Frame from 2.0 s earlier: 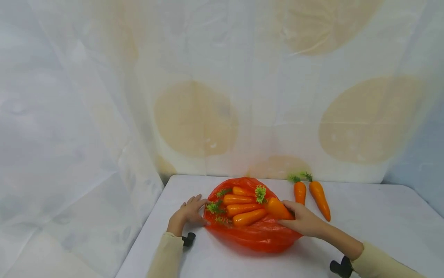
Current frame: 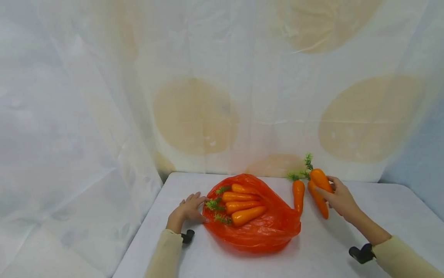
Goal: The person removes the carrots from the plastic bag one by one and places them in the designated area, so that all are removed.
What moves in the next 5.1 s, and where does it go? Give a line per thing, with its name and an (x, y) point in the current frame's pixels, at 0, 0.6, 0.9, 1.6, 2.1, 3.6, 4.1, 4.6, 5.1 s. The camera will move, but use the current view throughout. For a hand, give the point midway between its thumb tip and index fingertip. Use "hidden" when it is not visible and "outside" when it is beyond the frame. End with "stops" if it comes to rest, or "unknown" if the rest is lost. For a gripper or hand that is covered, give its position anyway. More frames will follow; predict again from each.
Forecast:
orange toy carrot with green top: (321, 181) (330, 182) (338, 183) (341, 185) (339, 186) hidden (338, 195) (336, 192) (335, 190)
right hand: (321, 182) (332, 184) (341, 186) (345, 190) (343, 192) unknown

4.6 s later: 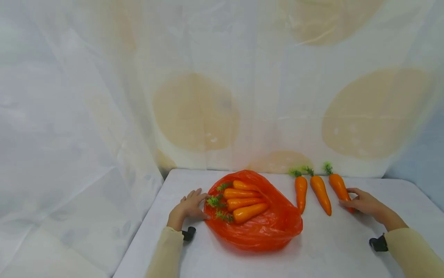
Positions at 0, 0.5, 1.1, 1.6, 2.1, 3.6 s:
right hand: (344, 196) (345, 195) (344, 197) (344, 197) (343, 196) (292, 175)

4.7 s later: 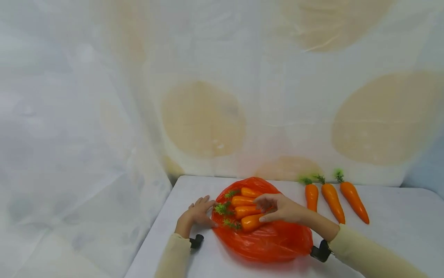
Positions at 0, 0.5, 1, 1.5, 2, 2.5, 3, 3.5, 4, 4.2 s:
orange toy carrot with green top: (253, 222) (253, 222) (253, 222) (253, 222) (252, 224) (255, 229) (255, 229) (255, 230) (251, 215) (251, 209)
right hand: (257, 211) (256, 216) (258, 218) (255, 218) (255, 219) (255, 228) (257, 229) (256, 230) (251, 217) (252, 209)

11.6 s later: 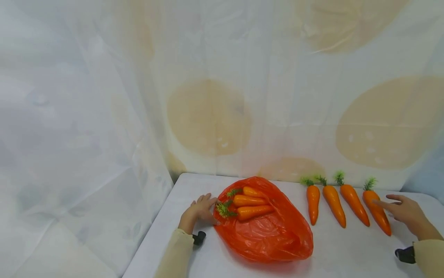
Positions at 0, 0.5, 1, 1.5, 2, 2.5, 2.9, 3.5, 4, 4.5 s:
right hand: (383, 199) (363, 185) (331, 182) (302, 187) (285, 194) (269, 194) (262, 196) (254, 204) (253, 210) (252, 215)

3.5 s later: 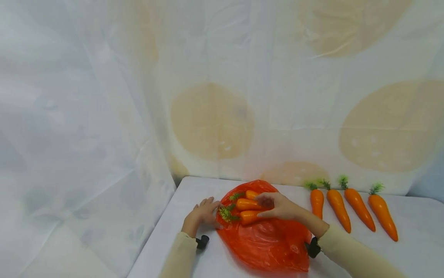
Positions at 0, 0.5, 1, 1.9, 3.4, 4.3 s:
orange toy carrot with green top: (250, 217) (251, 217) (254, 223) (252, 223) (266, 197) (294, 193)
right hand: (257, 208) (256, 213) (254, 219) (251, 224) (264, 201) (293, 197)

